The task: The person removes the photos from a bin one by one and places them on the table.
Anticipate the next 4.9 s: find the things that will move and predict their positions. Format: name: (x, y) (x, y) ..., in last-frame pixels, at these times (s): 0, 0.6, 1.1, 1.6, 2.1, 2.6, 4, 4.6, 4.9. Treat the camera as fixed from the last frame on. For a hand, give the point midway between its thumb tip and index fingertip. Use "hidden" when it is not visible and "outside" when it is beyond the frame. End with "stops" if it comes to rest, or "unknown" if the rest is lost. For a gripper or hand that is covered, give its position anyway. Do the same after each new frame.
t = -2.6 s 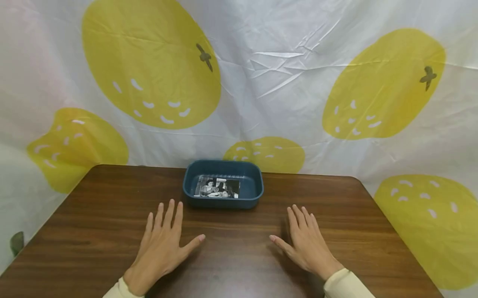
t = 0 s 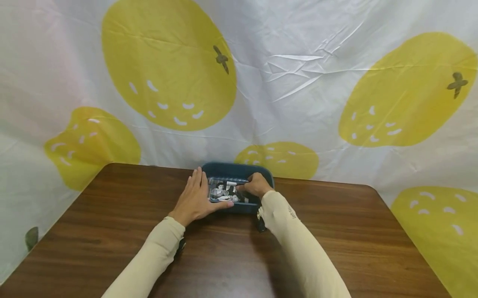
black-and-white photo of seated people: (229, 191) (228, 193) (227, 192) (227, 191) (230, 192) (232, 191) (309, 187) (300, 205) (294, 207)
right hand: (245, 182) (245, 182) (242, 182) (242, 184) (248, 180) (250, 176) (317, 175) (309, 192) (304, 194)

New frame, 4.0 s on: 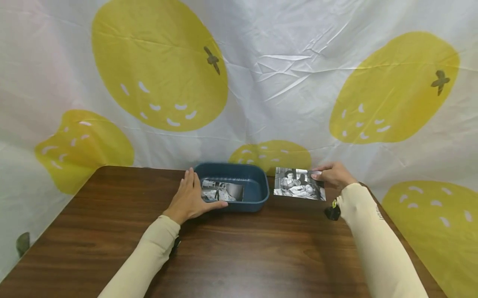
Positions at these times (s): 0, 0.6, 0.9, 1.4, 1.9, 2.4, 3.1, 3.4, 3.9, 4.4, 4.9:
black-and-white photo of seated people: (300, 184) (291, 201) (286, 204) stops
right hand: (309, 173) (302, 189) (297, 192) (297, 192) (297, 185) (272, 173) (243, 182) (243, 183) (240, 182) stops

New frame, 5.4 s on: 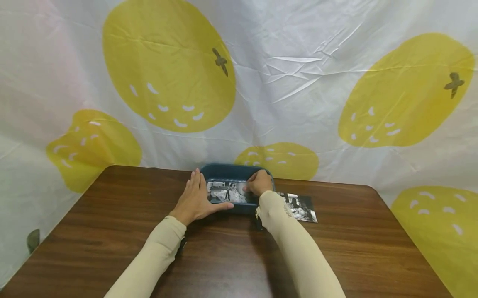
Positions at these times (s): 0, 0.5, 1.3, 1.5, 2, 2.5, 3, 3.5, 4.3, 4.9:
black-and-white photo of a standing figure: (229, 193) (230, 192) (246, 184) (256, 184) (292, 190) (331, 206) (349, 223) stops
right hand: (248, 184) (250, 180) (262, 172) (272, 171) (307, 178) (343, 197) (360, 212) (359, 211) (338, 193) (280, 177)

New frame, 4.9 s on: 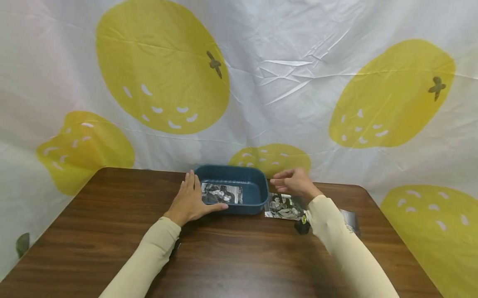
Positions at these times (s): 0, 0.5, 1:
right hand: (273, 178) (240, 181) (242, 186)

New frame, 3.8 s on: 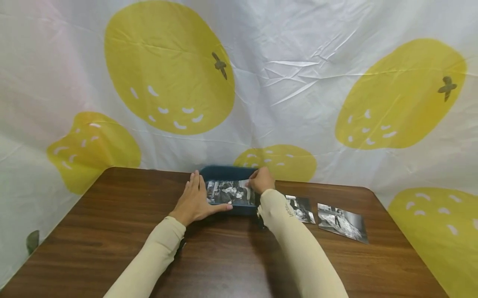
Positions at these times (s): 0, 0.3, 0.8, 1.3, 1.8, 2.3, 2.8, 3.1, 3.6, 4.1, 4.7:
black-and-white photo of people in dark clothes: (230, 193) (232, 191) (253, 187) (267, 197) (268, 220) (258, 238) (239, 240) (234, 240) stops
right hand: (250, 180) (254, 177) (270, 174) (283, 184) (284, 203) (273, 218) (257, 222) (254, 223) (257, 222) (248, 193) (243, 184)

